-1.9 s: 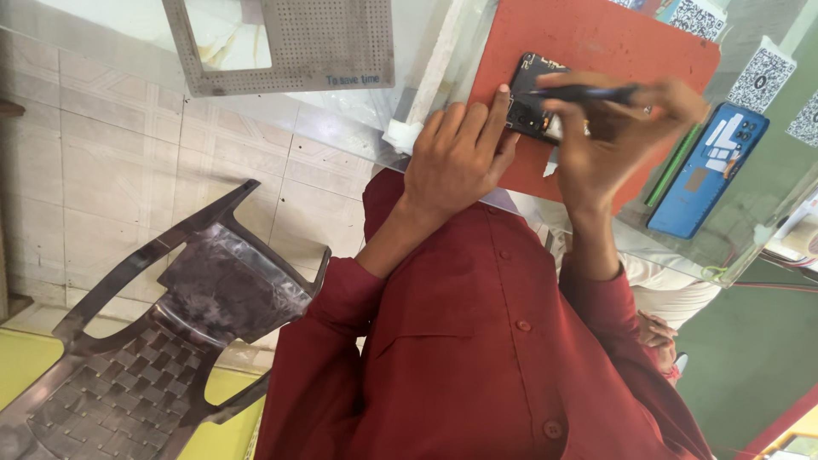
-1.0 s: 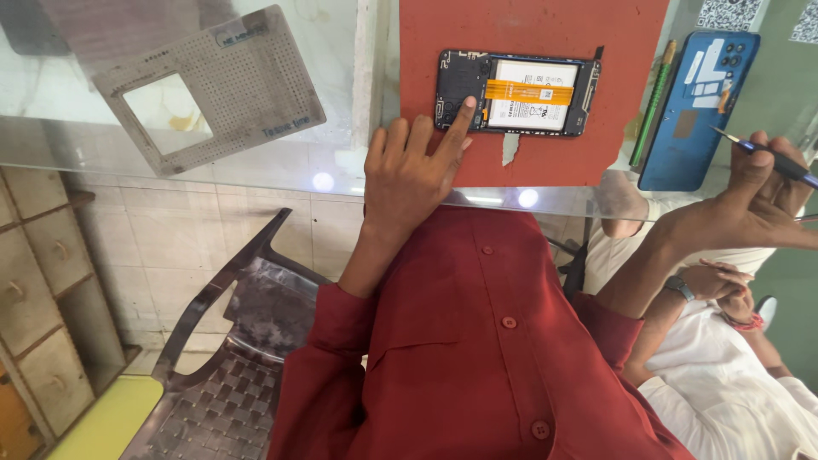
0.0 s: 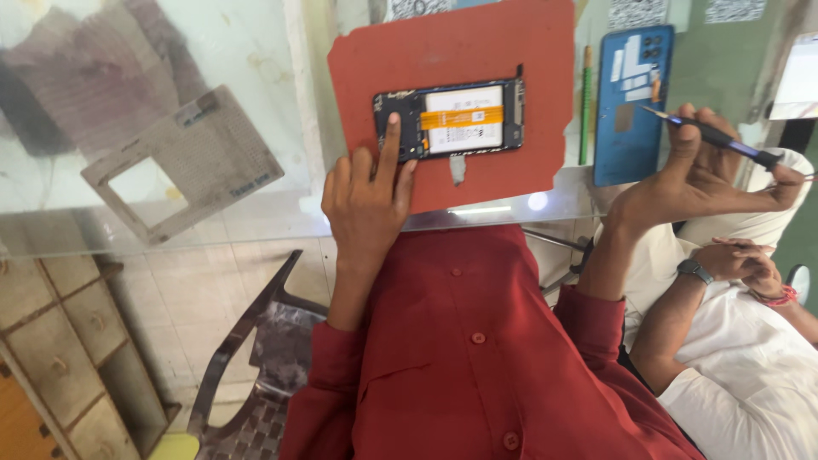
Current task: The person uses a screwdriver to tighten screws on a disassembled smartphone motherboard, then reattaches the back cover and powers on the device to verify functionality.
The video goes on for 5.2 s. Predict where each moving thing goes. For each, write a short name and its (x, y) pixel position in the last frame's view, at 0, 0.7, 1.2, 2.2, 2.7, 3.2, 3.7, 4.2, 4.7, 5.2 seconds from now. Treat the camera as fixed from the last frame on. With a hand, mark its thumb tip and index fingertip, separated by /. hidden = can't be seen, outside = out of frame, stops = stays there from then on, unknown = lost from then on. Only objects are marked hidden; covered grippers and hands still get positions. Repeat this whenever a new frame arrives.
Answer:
black and purple screwdriver: (716, 135) (700, 137) (683, 125) (592, 124) (590, 124) (585, 125) (549, 115) (561, 116) (550, 108) (550, 112)
right hand: (687, 118)/(778, 161) (675, 125)/(760, 155) (658, 116)/(734, 145) (582, 117)/(656, 137) (579, 118)/(653, 135) (568, 123)/(640, 143) (549, 117)/(587, 121) (528, 114)/(607, 109) (527, 114)/(590, 106) (541, 119)/(583, 114)

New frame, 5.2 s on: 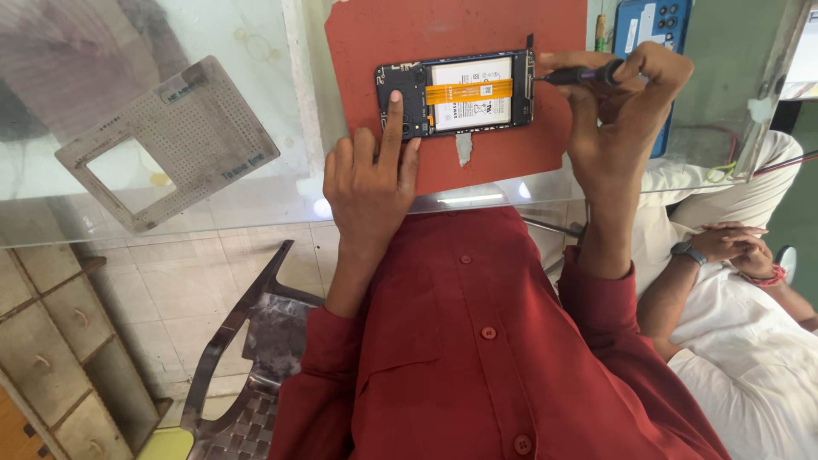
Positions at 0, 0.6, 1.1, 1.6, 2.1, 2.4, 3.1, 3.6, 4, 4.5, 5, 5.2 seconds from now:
black and purple screwdriver: (582, 75) (580, 64) (589, 64) (738, 109) (703, 107) (695, 106) (709, 112) (619, 101) (616, 97) (614, 103) (585, 99) (589, 97)
left hand: (414, 136)/(394, 96) (414, 135)/(395, 93) (411, 137)/(392, 96) (396, 155)/(421, 120) (400, 151)/(425, 119) (399, 151)/(423, 118) (401, 148)/(423, 117) (399, 147)/(421, 114) stops
right hand: (568, 84)/(622, 76) (566, 69)/(614, 60) (565, 73)/(633, 63) (703, 90)/outside (673, 94)/(758, 128) (668, 95)/(756, 124) (682, 101)/(782, 138) (596, 96)/(691, 111) (592, 94)/(688, 104) (588, 98)/(677, 113) (561, 103)/(631, 113) (551, 101)/(637, 94)

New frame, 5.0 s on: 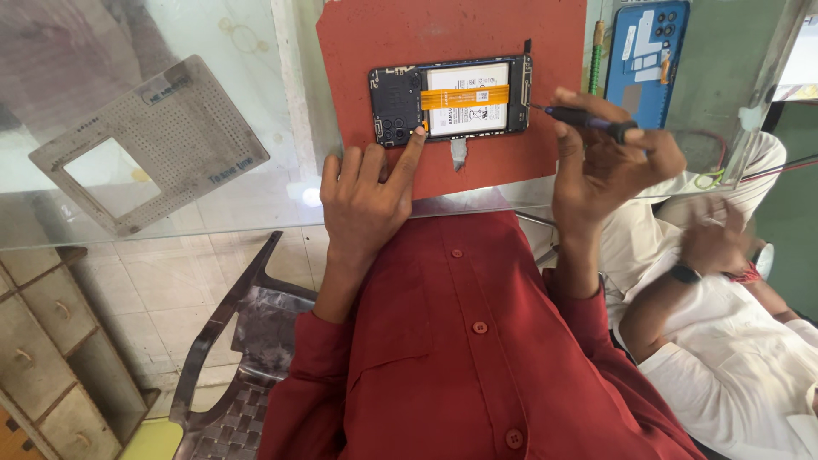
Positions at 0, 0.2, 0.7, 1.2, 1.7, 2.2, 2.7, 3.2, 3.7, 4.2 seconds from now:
black and purple screwdriver: (583, 119) (586, 115) (552, 105) (546, 88) (541, 74) (546, 79) (531, 86) (560, 97) (671, 168) (668, 133)
left hand: (394, 159)/(419, 127) (391, 158)/(417, 128) (395, 161)/(408, 125) (391, 147)/(405, 114) (391, 148)/(406, 113) (387, 146)/(401, 111) (388, 154)/(401, 119) (383, 162)/(397, 122) (376, 168)/(393, 134) (390, 165)/(409, 133)
right hand: (560, 120)/(628, 136) (548, 116)/(632, 115) (541, 109)/(574, 100) (513, 91)/(573, 60) (518, 92)/(562, 63) (535, 92)/(569, 64) (524, 96)/(559, 63) (524, 101)/(596, 93) (650, 153)/(719, 199) (641, 122)/(712, 153)

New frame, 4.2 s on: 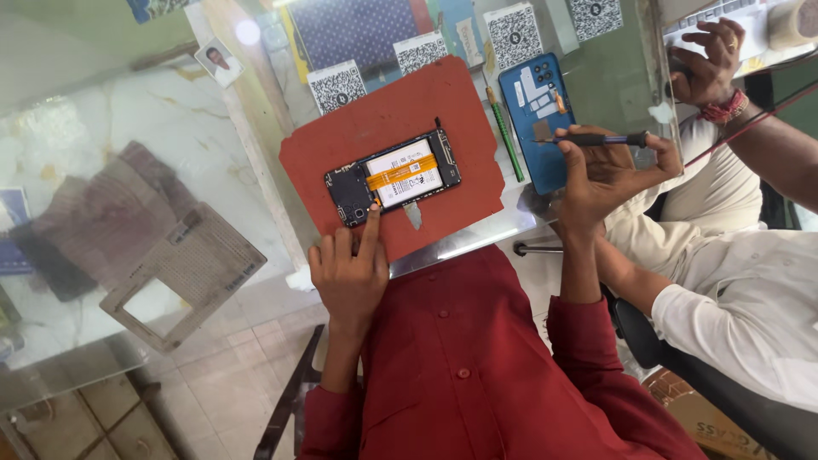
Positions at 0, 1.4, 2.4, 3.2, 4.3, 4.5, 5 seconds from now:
black and purple screwdriver: (592, 138) (588, 140) (516, 147) (511, 144) (509, 156) stops
right hand: (568, 137)/(635, 142) (562, 140)/(632, 134) (495, 152)/(563, 135) (490, 148)/(559, 128) (491, 158)/(555, 149) (491, 158)/(554, 148) (493, 162)/(558, 156)

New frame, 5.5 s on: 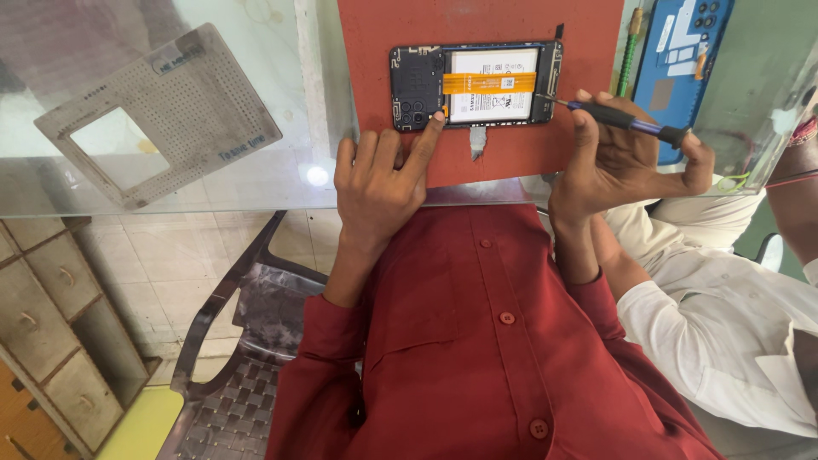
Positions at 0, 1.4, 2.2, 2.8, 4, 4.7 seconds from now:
black and purple screwdriver: (616, 118) (578, 108) (587, 103) (585, 103) (590, 53) (621, 76)
small black plastic piece: (559, 31) (559, 31) (559, 31) (559, 31) (562, 30) outside
left hand: (402, 140)/(438, 110) (403, 143)/(434, 113) (402, 146)/(437, 113) (406, 141)/(436, 114) (398, 143)/(410, 113) (393, 142)/(408, 111)
right hand: (587, 111)/(681, 137) (542, 112)/(622, 120) (559, 102)/(629, 110) (562, 106)/(629, 113) (571, 41)/(577, 32) (673, 68)/(686, 37)

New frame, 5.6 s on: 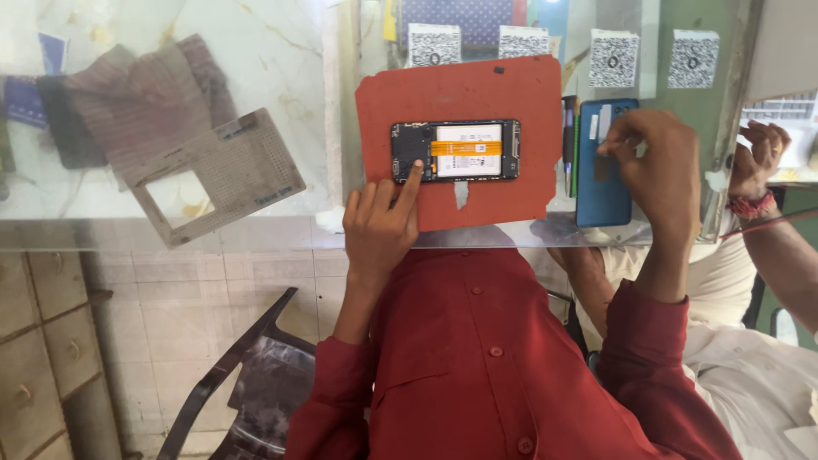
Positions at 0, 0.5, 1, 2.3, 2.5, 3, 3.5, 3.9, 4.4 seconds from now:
blue phone back cover: (605, 162) (598, 164) (599, 165) (457, 197) (458, 204) (447, 209) (453, 203) stops
blue SIM tray: (611, 143) (480, 68) stops
left hand: (405, 192)/(418, 162) (397, 196)/(408, 161) (392, 196)/(406, 163) (398, 209)/(403, 191) (402, 212)/(406, 206) (403, 213)/(406, 208) (415, 209)/(413, 204) stops
right hand: (610, 144)/(615, 140) (610, 117)/(615, 108) (584, 187)/(630, 172) (491, 207)/(481, 201) (480, 227)/(482, 212) (449, 193)/(443, 184) (461, 165)/(455, 158) (454, 181)/(447, 171) (450, 163)/(449, 156)

